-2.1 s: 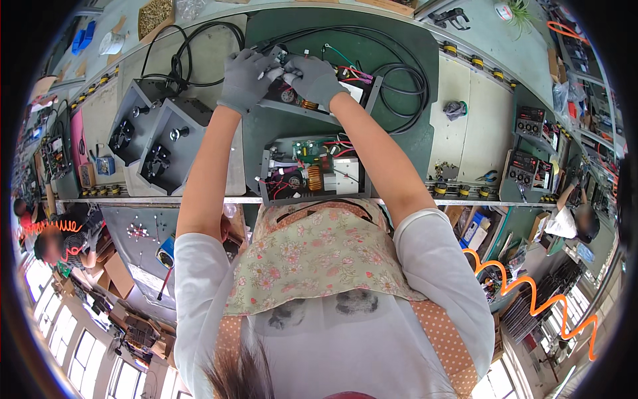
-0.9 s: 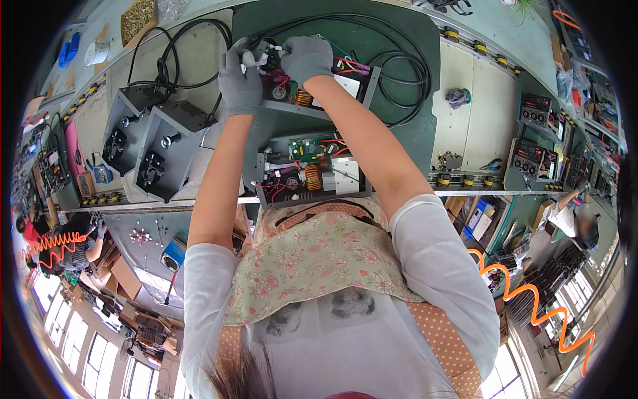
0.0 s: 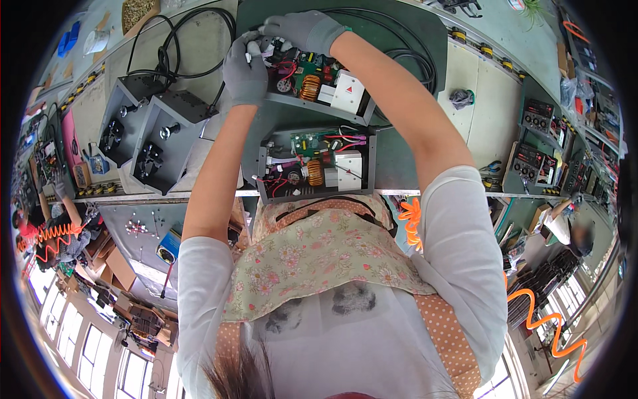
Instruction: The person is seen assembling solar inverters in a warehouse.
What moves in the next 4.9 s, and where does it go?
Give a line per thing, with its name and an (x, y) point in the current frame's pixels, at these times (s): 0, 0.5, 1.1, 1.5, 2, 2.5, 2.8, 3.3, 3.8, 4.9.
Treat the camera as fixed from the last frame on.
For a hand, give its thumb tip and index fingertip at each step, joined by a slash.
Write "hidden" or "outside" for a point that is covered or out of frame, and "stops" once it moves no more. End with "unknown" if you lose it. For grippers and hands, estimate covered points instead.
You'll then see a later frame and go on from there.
left hand: (254, 42)/(254, 36) (258, 43)/(257, 37) (241, 46)/(244, 38) (238, 43)/(247, 38) (237, 45)/(247, 38) (238, 47)/(245, 41) (238, 45)/(246, 40) (239, 45)/(248, 40) (234, 45)/(246, 44) (293, 67)/(268, 31)
right hand: (291, 35)/(261, 22) (290, 38)/(265, 33) (294, 52)/(294, 43) (263, 73)/(278, 65) (274, 65)/(272, 61) (273, 67)/(276, 68) (275, 62)/(282, 57) (271, 63)/(279, 60) (279, 60)/(277, 50) (300, 77)/(303, 66)

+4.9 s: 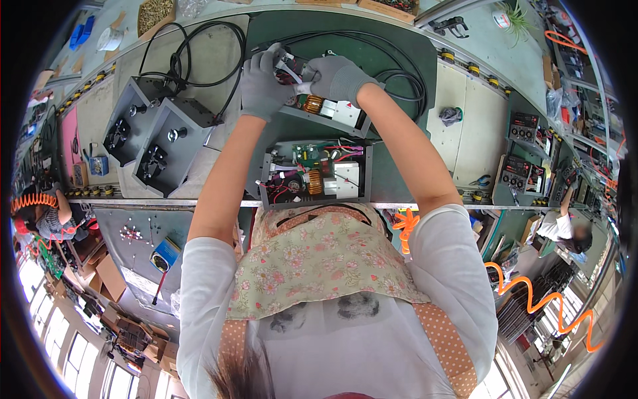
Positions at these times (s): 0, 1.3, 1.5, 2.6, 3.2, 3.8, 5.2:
left hand: (298, 82)/(278, 47) (290, 72)/(272, 49) (290, 73)/(272, 50) (289, 74)/(273, 50) (289, 72)/(273, 50) (287, 71)/(272, 49) (284, 74)/(270, 53)
right hand: (305, 90)/(308, 82) (311, 65)/(304, 66) (311, 64)/(305, 64) (298, 71)/(306, 62) (297, 65)/(301, 58) (300, 65)/(308, 61) (308, 64)/(298, 67)

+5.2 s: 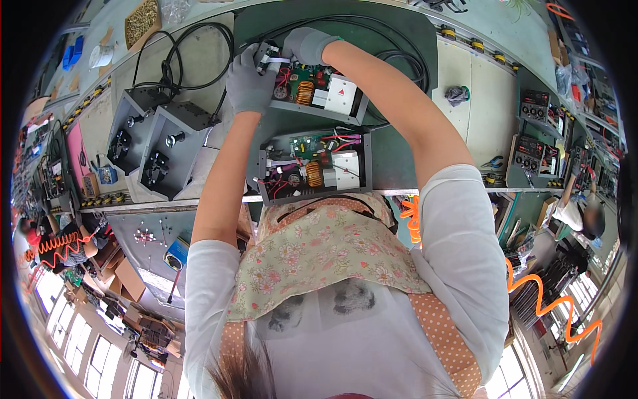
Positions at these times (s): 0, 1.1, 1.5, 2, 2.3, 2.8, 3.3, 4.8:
left hand: (272, 67)/(255, 48) (272, 66)/(253, 48) (273, 68)/(254, 49) (272, 68)/(255, 50) (274, 65)/(255, 48) (275, 66)/(258, 47) (266, 57)/(263, 53) (256, 60)/(252, 50)
right hand: (298, 54)/(287, 58) (291, 50)/(300, 42) (286, 60)/(298, 54) (307, 39)/(329, 40) (294, 39)/(301, 34) (284, 40)/(282, 37) (279, 57)/(276, 54) (272, 48)/(255, 48)

